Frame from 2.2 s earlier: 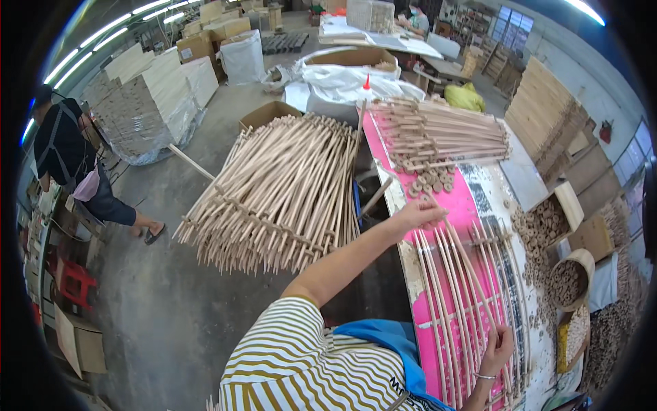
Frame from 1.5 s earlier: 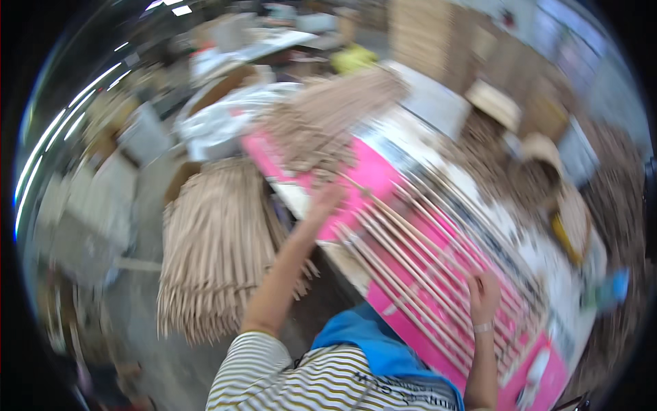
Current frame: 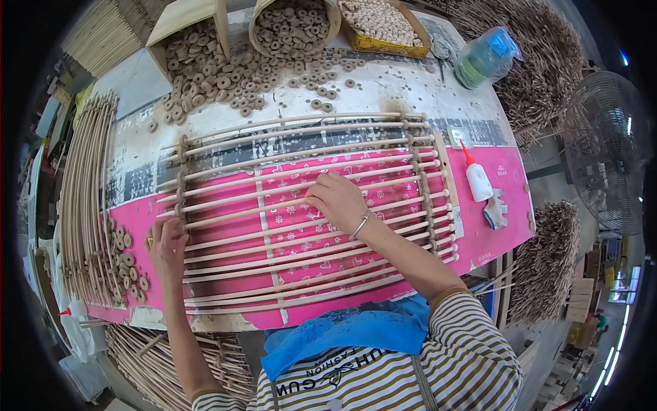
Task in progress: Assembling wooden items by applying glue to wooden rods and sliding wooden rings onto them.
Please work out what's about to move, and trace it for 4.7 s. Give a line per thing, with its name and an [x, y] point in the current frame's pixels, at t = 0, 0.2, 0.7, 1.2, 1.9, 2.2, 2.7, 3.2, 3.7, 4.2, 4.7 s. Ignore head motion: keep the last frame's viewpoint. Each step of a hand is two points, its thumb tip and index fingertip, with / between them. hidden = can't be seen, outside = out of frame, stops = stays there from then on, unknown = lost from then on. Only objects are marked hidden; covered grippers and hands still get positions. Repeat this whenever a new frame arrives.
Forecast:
wooden rod with rings: [296, 202] [295, 203] [291, 204] [293, 199] [299, 185] [304, 183] [295, 188] [295, 185] [294, 198] stops
wooden rod with rings: [300, 226] [300, 226] [300, 226] [300, 226] [300, 226] [300, 226] [300, 226] [300, 226] [300, 226] [297, 221] [278, 220]
brown wooden ring: hidden hidden hidden hidden hidden hidden hidden hidden hidden [123, 233] [152, 244]
left hand: [182, 239]/[175, 221] [181, 238]/[174, 221] [180, 239]/[173, 221] [177, 231]/[170, 216] [229, 209]/[232, 196] [234, 201]/[235, 195] [243, 206]/[245, 195] [260, 208]/[265, 192] [135, 249]/[124, 235] [133, 238]/[125, 230] [140, 255]/[146, 240]
right hand: [307, 201]/[311, 198] [306, 202]/[310, 198] [306, 204]/[308, 199] [360, 173]/[361, 168] [364, 177]/[364, 172] [369, 176]/[370, 173] [410, 158]/[409, 150] [412, 154]/[411, 149] [386, 184]/[386, 181] [340, 219]/[338, 210] [338, 214]/[335, 208]

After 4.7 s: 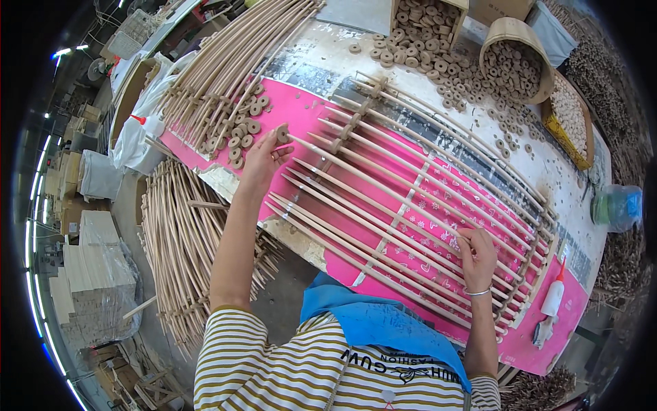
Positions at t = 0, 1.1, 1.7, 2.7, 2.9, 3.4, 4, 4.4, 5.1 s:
wooden rod with rings: [409, 204] [403, 203] [423, 217] [415, 209] [421, 211] stops
brown wooden ring: [282, 134] [296, 147] [302, 145] [325, 153] stops
brown wooden ring: hidden hidden hidden hidden hidden [245, 114] [279, 152] [282, 154] [301, 167]
left hand: [272, 132]/[285, 126] [292, 141]/[302, 143] [279, 144]/[280, 150] [322, 169]/[327, 151] [271, 134]/[270, 113] [255, 129]/[254, 121] [272, 148]/[283, 138] [276, 150]/[282, 137] [301, 164]/[279, 137]
right hand: [462, 238]/[464, 232] [452, 238]/[457, 230] [449, 230]/[452, 228] [457, 234]/[461, 227] [458, 253]/[462, 246] [451, 252]/[454, 244] [455, 250]/[456, 243] [455, 252]/[456, 246] [446, 250]/[451, 249]

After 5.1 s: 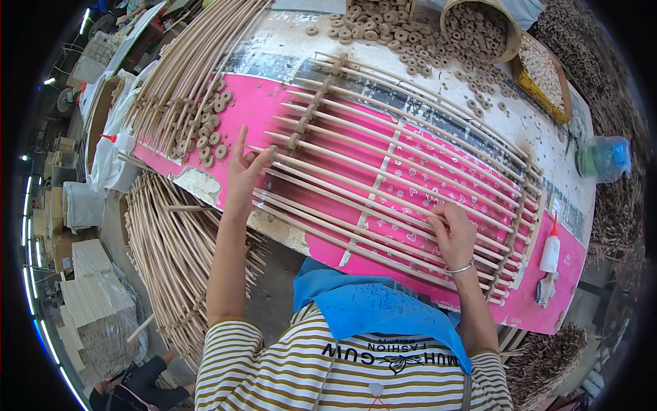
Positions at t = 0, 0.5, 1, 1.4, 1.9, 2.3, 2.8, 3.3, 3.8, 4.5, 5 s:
wooden rod with rings: [390, 198] [396, 198] [404, 202] [397, 200] stops
wooden rod with rings: [388, 212] [388, 212] [388, 212] [388, 212] [383, 209] [381, 201] [380, 199] [379, 200] [374, 197] [383, 205] [386, 218]
brown wooden ring: [271, 154] [290, 156] [294, 149] [295, 152] [290, 154] stops
brown wooden ring: hidden hidden hidden hidden hidden [221, 142] [234, 146] [246, 152] [258, 158] [277, 162] [278, 166]
left hand: [271, 151]/[246, 129] [283, 162]/[285, 143] [279, 154]/[284, 141] [285, 158]/[290, 144] [231, 141]/[232, 129] [226, 149]/[220, 138] [222, 145]/[229, 140] [232, 150]/[240, 145] [248, 157]/[231, 137] [262, 170]/[252, 142] [274, 177]/[276, 158]
right hand: [432, 217]/[437, 216] [437, 217]/[441, 216] [428, 212]/[434, 209] [438, 213]/[443, 208] [428, 227]/[431, 222] [434, 225]/[436, 221] [432, 223]/[434, 219] [429, 221]/[431, 217] [420, 221]/[423, 216] [426, 226]/[430, 221] [426, 227]/[430, 223]

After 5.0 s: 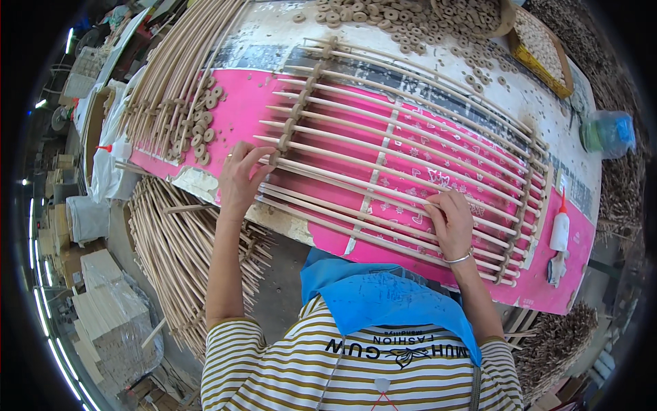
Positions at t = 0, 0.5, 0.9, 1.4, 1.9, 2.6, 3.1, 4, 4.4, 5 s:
wooden rod with rings: [388, 200] [394, 195] [394, 195] [409, 147] [412, 131] stops
wooden rod with rings: [385, 202] [385, 202] [385, 202] [385, 202] [385, 202] [389, 198] [380, 184] [376, 185] [376, 186] [367, 185]
brown wooden ring: [274, 157] [251, 157] [251, 157] [293, 118] [313, 104] stops
brown wooden ring: hidden hidden hidden hidden hidden [206, 126] [235, 137] [240, 145] [243, 145] [255, 147]
left hand: [269, 168]/[269, 149] [258, 163]/[260, 147] [255, 165]/[257, 147] [251, 140]/[242, 115] [219, 146]/[215, 131] [207, 139]/[206, 126] [213, 142]/[228, 137] [218, 148]/[234, 144] [221, 148]/[237, 145] [236, 150]/[248, 148]
right hand: [429, 207]/[433, 203] [418, 203]/[422, 201] [419, 204]/[423, 202] [459, 168]/[461, 165] [461, 155]/[464, 152] [424, 220]/[425, 209] [427, 209]/[426, 201] [423, 209]/[423, 201] [421, 209]/[421, 202] [415, 203]/[418, 199]

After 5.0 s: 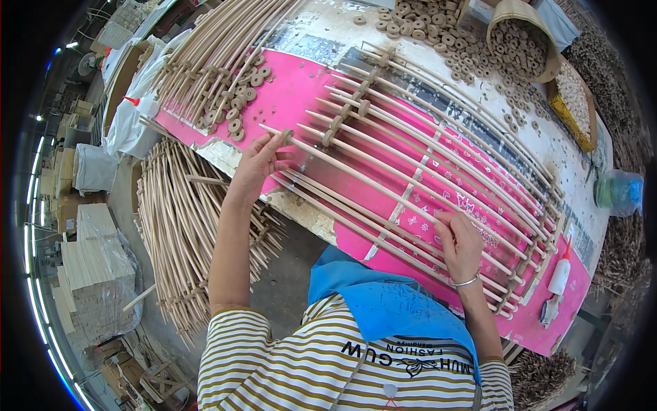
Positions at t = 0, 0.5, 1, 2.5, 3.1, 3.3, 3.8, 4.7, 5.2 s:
wooden rod with rings: [395, 198] [399, 201] [407, 209] [414, 211] [440, 176] [438, 170] [432, 184] stops
wooden rod with rings: [394, 232] [394, 232] [394, 232] [394, 232] [394, 232] [394, 232] [394, 232] [395, 235] [402, 200]
brown wooden ring: [285, 137] [291, 146] [303, 154] [272, 144] [335, 137] [327, 135] [324, 140] stops
brown wooden ring: hidden hidden hidden hidden hidden hidden [257, 84] [262, 136] [268, 133]
left hand: [278, 133]/[288, 135] [279, 144]/[283, 146] [307, 166]/[309, 145] [294, 160]/[299, 138] [274, 142]/[266, 122] [257, 131]/[251, 114] [254, 94]/[253, 80] [267, 130]/[269, 118] [257, 132]/[273, 123]
right hand: [441, 225]/[444, 221] [441, 226]/[444, 224] [442, 231]/[447, 229] [431, 221]/[436, 217] [480, 209]/[483, 206] [480, 205]/[484, 200] [471, 217]/[481, 201] [428, 251]/[431, 246] [451, 234]/[452, 231]

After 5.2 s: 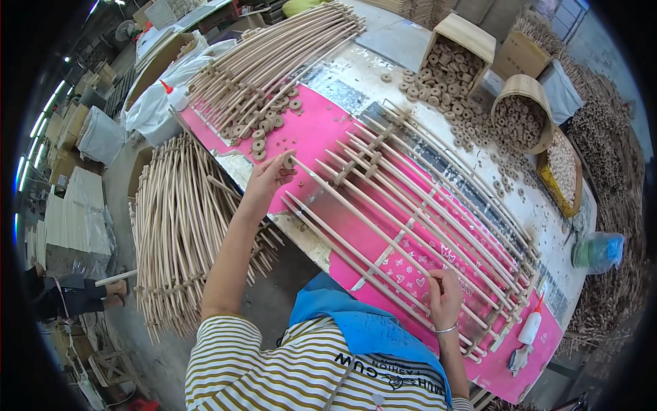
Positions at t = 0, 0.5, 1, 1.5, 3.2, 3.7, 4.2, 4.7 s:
wooden rod with rings: [392, 245] [392, 240] [392, 248] [396, 252] [412, 239] [445, 205] [446, 209] [445, 201]
brown wooden ring: [288, 160] [303, 173] [303, 183] [311, 187] [314, 182] [381, 150] [384, 157] [384, 151]
left hand: [279, 157]/[294, 153] [302, 168]/[295, 149] [312, 181]/[288, 152] [312, 198]/[325, 177] [327, 196]/[334, 166] [279, 145]/[276, 124] [285, 115]/[288, 101] [300, 118]/[298, 107]
right hand: [431, 279]/[433, 276] [433, 275]/[437, 271] [430, 274]/[433, 275] [427, 275]/[431, 275] [442, 268]/[448, 265] [475, 236]/[479, 235] [474, 241]/[481, 235] [413, 295]/[418, 285]

